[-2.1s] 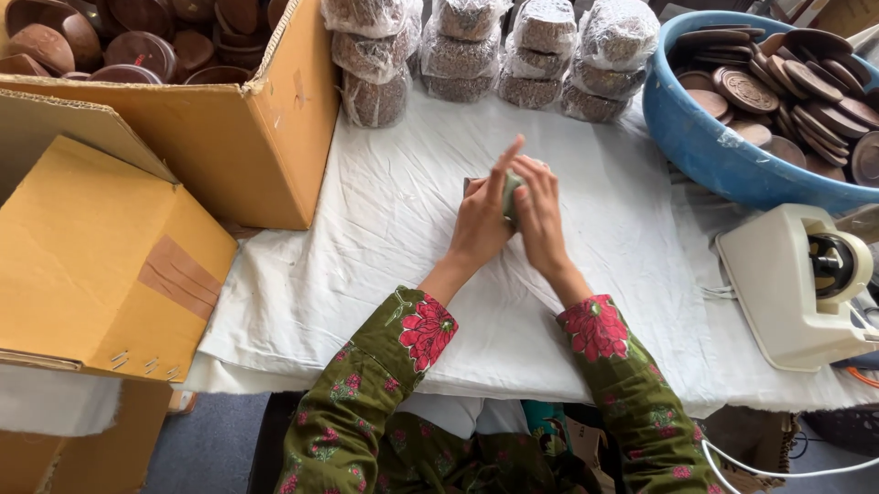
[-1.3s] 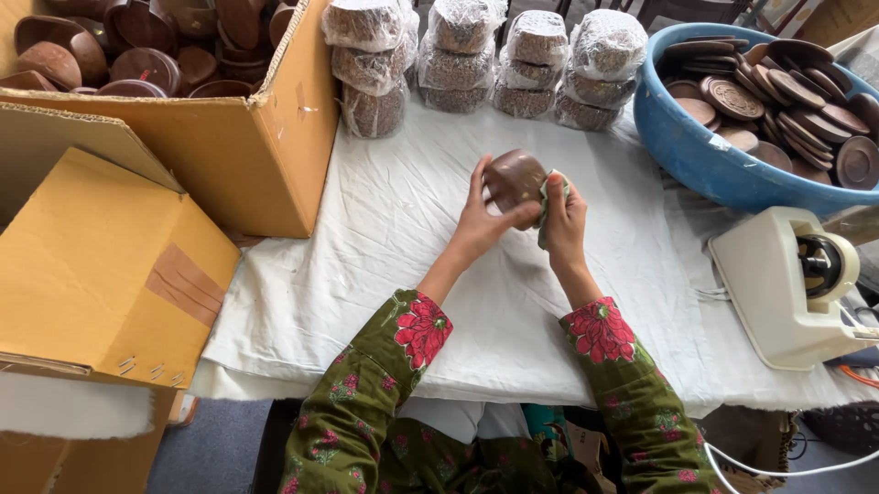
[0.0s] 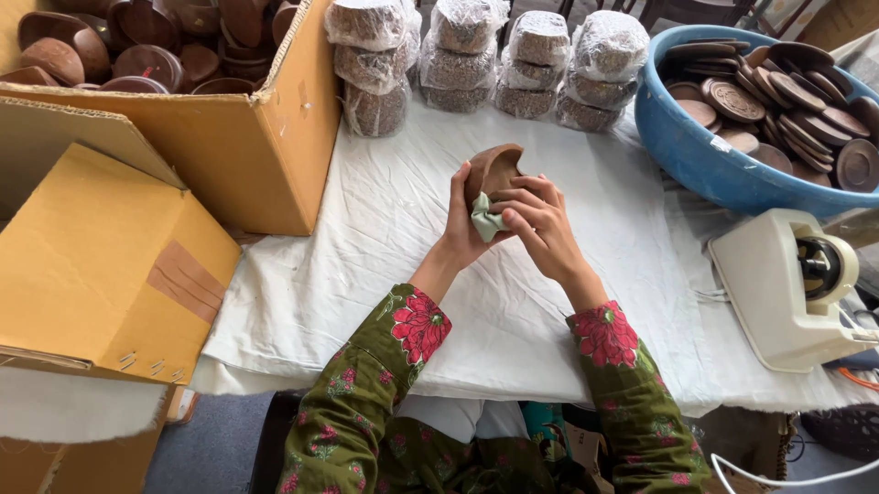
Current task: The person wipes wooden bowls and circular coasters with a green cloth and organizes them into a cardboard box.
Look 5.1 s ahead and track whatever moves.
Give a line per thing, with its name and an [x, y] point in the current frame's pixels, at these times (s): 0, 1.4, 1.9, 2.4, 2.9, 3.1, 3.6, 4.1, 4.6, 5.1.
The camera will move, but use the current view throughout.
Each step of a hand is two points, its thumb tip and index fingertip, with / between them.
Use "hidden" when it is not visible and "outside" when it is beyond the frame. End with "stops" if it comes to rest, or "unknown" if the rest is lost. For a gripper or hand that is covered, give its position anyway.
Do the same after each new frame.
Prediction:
wooden bowl-shaped coaster holder: [493, 181] [517, 188] [472, 180] [500, 196] [520, 202] [521, 203] [520, 195] [544, 218] [505, 185] [532, 189]
green cloth: [486, 217] [511, 229] [548, 203] [495, 211] [507, 232] [509, 239] [551, 222] [541, 204] [531, 184] [576, 190]
left hand: [462, 165]/[517, 174] [503, 180]/[509, 162] [436, 162]/[471, 155] [473, 170]/[519, 184] [504, 186]/[518, 172] [513, 195]/[515, 167] [534, 216]/[502, 151] [502, 192]/[519, 192] [487, 178]/[508, 175] [553, 229]/[557, 206]
right hand: [502, 216]/[490, 211] [526, 213]/[520, 207] [564, 182]/[550, 173] [510, 220]/[500, 209] [530, 218]/[524, 202] [523, 220]/[509, 202] [560, 182]/[526, 173] [593, 177]/[557, 178] [541, 193]/[541, 169] [578, 189]/[554, 178]

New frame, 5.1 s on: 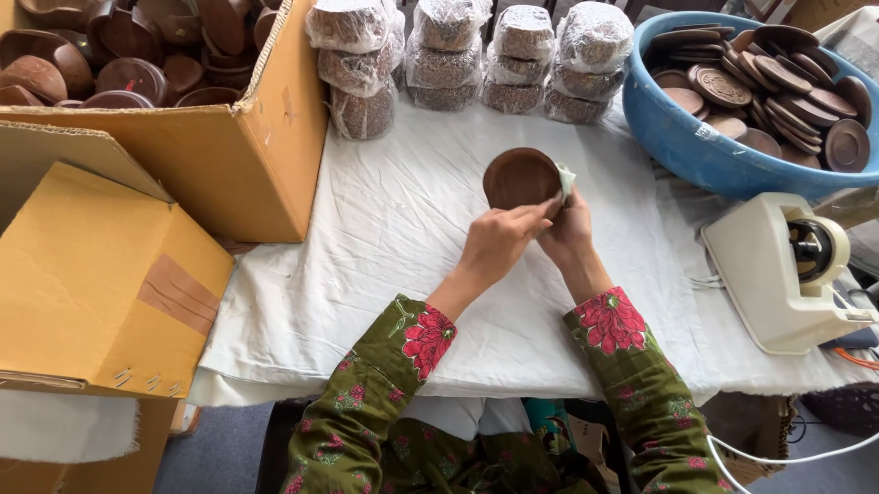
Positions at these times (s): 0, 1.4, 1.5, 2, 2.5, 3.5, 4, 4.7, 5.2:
wooden bowl-shaped coaster holder: [522, 182] [516, 173] [516, 177] [524, 209] [522, 202] [519, 188] stops
green cloth: [564, 181] [554, 205] [560, 195] [590, 180] [520, 209] [481, 182] [484, 200] [481, 202] [476, 185]
round wooden coaster: hidden hidden hidden hidden hidden hidden [707, 136] [759, 49] [594, 195]
round wooden coaster: hidden hidden hidden hidden hidden hidden hidden [731, 78] [590, 210]
round wooden coaster: hidden hidden hidden hidden hidden hidden hidden [740, 93] [600, 218]
left hand: [542, 219]/[546, 197] [541, 216]/[539, 192] [537, 217]/[535, 194] [535, 205]/[526, 174] [519, 191]/[505, 187] [441, 159]/[455, 161] [442, 176]/[458, 179] [438, 176]/[453, 183] [433, 162]/[450, 165]
right hand: [567, 181]/[543, 170] [564, 181]/[543, 177] [575, 175]/[553, 165] [621, 166]/[603, 147] [560, 181]/[534, 157] [764, 32]/[782, 8] [711, 147]/[737, 139] [754, 69]/[770, 47] [589, 213]/[590, 182]

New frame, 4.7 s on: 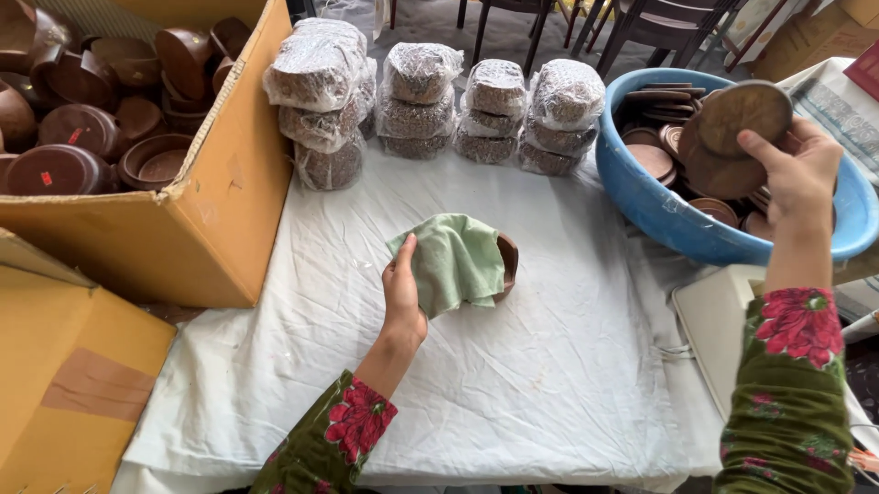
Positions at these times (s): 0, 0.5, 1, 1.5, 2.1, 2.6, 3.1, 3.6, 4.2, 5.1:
green cloth: [453, 263] [448, 246] [492, 279] [565, 252] [611, 215] [475, 226] [482, 233] [473, 231] [496, 248] [440, 257]
round wooden coaster: [743, 118] [571, 265] [591, 278] [601, 260] [611, 244] [470, 269] [494, 288] [456, 259] [467, 259] hidden
round wooden coaster: [714, 148] [564, 289] [557, 296] [547, 306] stops
round wooden coaster: [724, 167] [573, 305] [589, 346] stops
left hand: [407, 238]/[425, 240] [402, 223]/[422, 223] [469, 236]/[479, 241] [452, 229]/[461, 223] [448, 226]/[461, 222] [455, 233]/[501, 224] [478, 251]/[491, 218] [443, 246]/[452, 207] [505, 259]/[454, 205] [417, 225]/[474, 206]
right hand: [738, 138]/[755, 115] [566, 282]/[568, 248] [501, 273]/[506, 217] [572, 244]/[583, 223] [630, 224]/[634, 207] [496, 242]/[501, 210] [502, 250]/[494, 205] [481, 270]/[480, 228] [527, 240]/[492, 231] [456, 284]/[453, 245]

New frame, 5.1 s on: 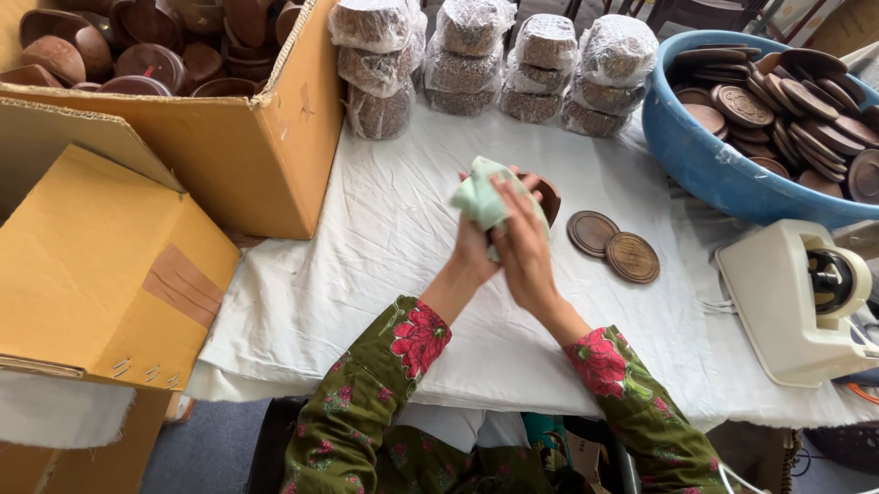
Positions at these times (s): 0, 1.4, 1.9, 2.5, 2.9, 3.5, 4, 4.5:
green cloth: [488, 199] [544, 186] [511, 197] [555, 181] [566, 206] [631, 199] [626, 197] [661, 193]
round wooden coaster: hidden [520, 225] [526, 229] [533, 233] [562, 258] [509, 196] [520, 204] [520, 204]
left hand: [462, 176]/[515, 162] [511, 183]/[552, 180] [490, 169]/[545, 162] [509, 185]/[567, 198] [583, 249]/[584, 246] [512, 195]/[495, 171] [531, 220]/[495, 170] [516, 187]/[487, 154]
right hand: [501, 225]/[501, 187] [529, 218]/[544, 178] [514, 228]/[526, 176] [555, 205]/[550, 184] [606, 187]/[581, 214] [689, 185]/[644, 191] [683, 184]/[640, 189] [705, 177]/[666, 186]

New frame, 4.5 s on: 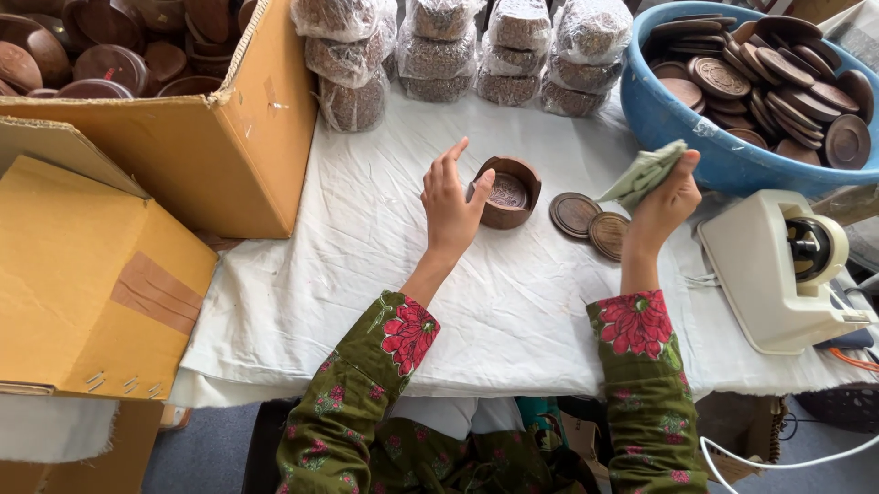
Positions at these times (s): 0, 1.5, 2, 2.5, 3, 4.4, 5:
green cloth: [643, 174] [480, 201] [467, 213] [556, 175] [535, 189] [529, 179] [517, 177]
round wooden coaster: [574, 214] hidden [508, 180] [559, 226] hidden [503, 192] [503, 205]
left hand: [495, 175]/[465, 142] [445, 158]/[506, 143] [431, 160]/[510, 147] [560, 239]/[556, 176] [511, 193]/[486, 134] [540, 238]/[514, 154] [474, 163]/[527, 163]
right hand: [686, 156]/[647, 167] [487, 204]/[491, 152] [468, 225]/[474, 168] [578, 179]/[545, 156] [534, 181]/[519, 176] [541, 175]/[506, 158] [510, 187]/[517, 151]

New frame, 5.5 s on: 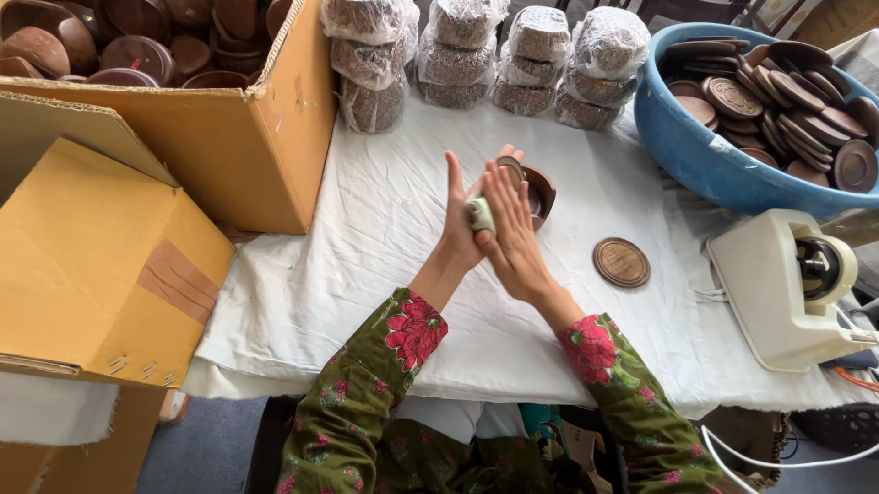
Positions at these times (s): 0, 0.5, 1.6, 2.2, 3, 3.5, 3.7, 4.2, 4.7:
green cloth: [479, 214] [536, 182] [566, 191] [550, 194] [593, 189] [591, 188] [608, 181] [593, 229] [594, 203]
round wooden coaster: [508, 177] [534, 228] [544, 201] [533, 219] [525, 208] stops
round wooden coaster: [621, 262] [621, 262] [621, 262] [621, 262] [621, 262] [621, 262] [621, 262] [610, 269] [570, 234]
left hand: [445, 162]/[510, 151] [501, 178]/[552, 185] [546, 236]/[524, 163] [537, 233]/[521, 190] [529, 236]/[522, 195] [522, 212]/[516, 196] [516, 195]/[513, 179] [512, 191]/[511, 175] [526, 199]/[525, 182]
right hand: [483, 232]/[489, 176] [547, 189]/[537, 173] [571, 180]/[562, 172] [552, 189]/[550, 177] [601, 173]/[602, 164] [600, 173]/[602, 164] [616, 170]/[618, 161] [574, 259]/[604, 223] [568, 200]/[585, 177]

